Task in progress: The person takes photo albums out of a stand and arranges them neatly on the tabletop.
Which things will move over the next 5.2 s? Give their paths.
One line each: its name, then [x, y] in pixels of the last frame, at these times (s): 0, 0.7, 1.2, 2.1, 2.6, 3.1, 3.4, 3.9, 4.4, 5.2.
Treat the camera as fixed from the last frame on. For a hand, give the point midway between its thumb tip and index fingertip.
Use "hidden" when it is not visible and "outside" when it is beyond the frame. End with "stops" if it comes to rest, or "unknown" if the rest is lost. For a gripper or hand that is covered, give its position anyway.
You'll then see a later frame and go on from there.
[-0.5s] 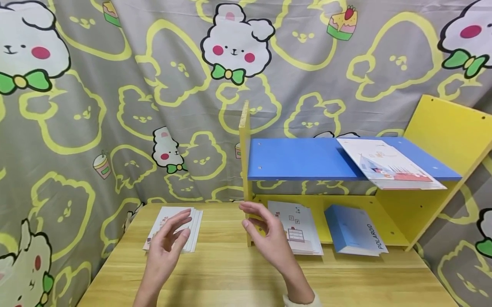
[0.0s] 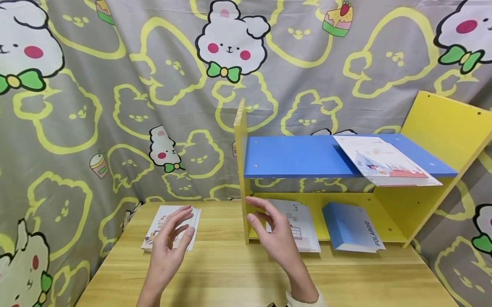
left hand: [191, 221] [204, 218] [212, 216] [235, 215] [246, 213] [256, 213] [260, 212] [269, 210] [279, 211] [299, 210]
right hand: [247, 209] [254, 209] [264, 210] [287, 211] [298, 210] [307, 211] [310, 211] [321, 210] [335, 212] [368, 217]

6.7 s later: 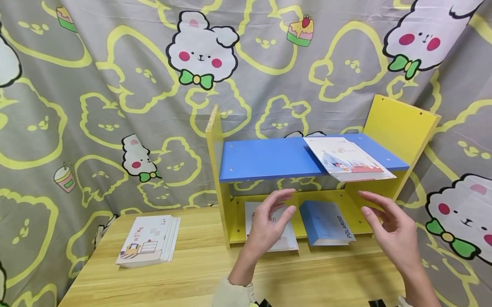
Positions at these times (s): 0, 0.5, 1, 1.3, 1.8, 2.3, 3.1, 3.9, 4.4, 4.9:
left hand: [296, 201] [302, 195] [307, 190] [312, 186] [316, 178] [320, 173] [327, 166] [328, 160] stops
right hand: [367, 203] [375, 200] [382, 194] [386, 192] [392, 184] [393, 179] [386, 170] [384, 166] [386, 165] [382, 166]

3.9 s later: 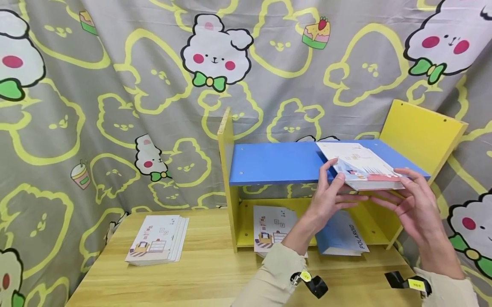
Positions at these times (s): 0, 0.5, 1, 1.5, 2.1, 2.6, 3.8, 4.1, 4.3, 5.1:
white photo album with tent picture: [361, 164] [361, 164] [360, 164] [362, 165] [366, 167] [367, 167] [346, 178] [342, 181] [339, 182] [321, 187]
left hand: [343, 166] [342, 166] [343, 167] [342, 168] [345, 175] [344, 177] [317, 197] [312, 200] [307, 202] [290, 206]
right hand: [403, 175] [405, 173] [401, 175] [401, 174] [407, 183] [410, 189] [377, 208] [370, 209] [365, 210] [345, 215]

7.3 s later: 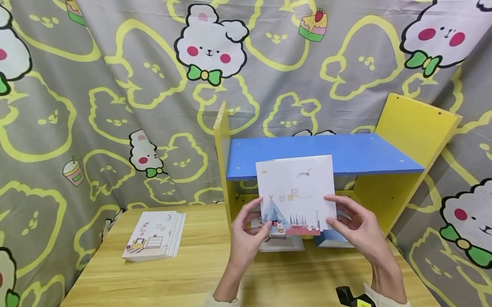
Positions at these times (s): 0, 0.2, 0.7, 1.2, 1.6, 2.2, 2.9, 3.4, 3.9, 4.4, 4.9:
white photo album with tent picture: [297, 195] [294, 196] [284, 199] [280, 199] [274, 199] [266, 200] [250, 202] [238, 203] [230, 203] [221, 203] [209, 204]
left hand: [267, 212] [265, 213] [255, 215] [250, 216] [243, 216] [234, 215] [218, 219] [206, 220] [195, 219] [185, 217] [174, 217]
right hand: [329, 211] [327, 211] [317, 212] [313, 212] [308, 212] [300, 212] [282, 215] [271, 215] [262, 217] [252, 217] [240, 217]

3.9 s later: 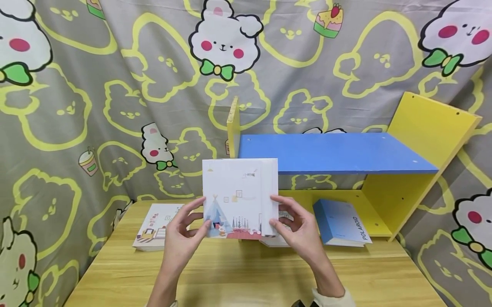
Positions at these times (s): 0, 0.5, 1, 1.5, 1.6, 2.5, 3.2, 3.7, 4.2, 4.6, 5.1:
white photo album with tent picture: [241, 198] [232, 197] [220, 198] [209, 199] [207, 199] [194, 199] [192, 200] [195, 201] [197, 202] stops
left hand: [207, 212] [196, 210] [185, 210] [173, 211] [172, 211] [158, 211] [157, 212] [161, 211] [167, 211] [169, 212] [173, 214]
right hand: [272, 212] [262, 212] [250, 212] [237, 213] [236, 213] [223, 212] stops

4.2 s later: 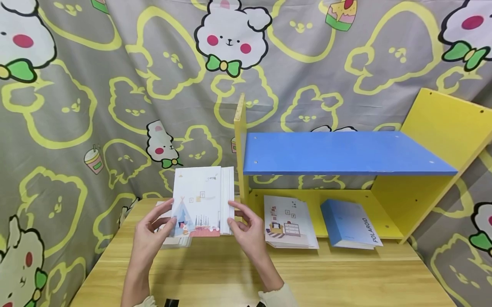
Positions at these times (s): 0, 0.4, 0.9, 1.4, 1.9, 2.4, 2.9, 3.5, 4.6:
white photo album with tent picture: [203, 202] [204, 203] [204, 204] [206, 206] [206, 208] [206, 210] [206, 212] [206, 214] [207, 216]
left hand: [172, 211] [174, 212] [178, 213] [180, 215] [181, 216] [181, 217] [182, 220] stops
right hand: [228, 213] [227, 213] [227, 214] [228, 215] [227, 216] [227, 218] [227, 220] [227, 222] [227, 225]

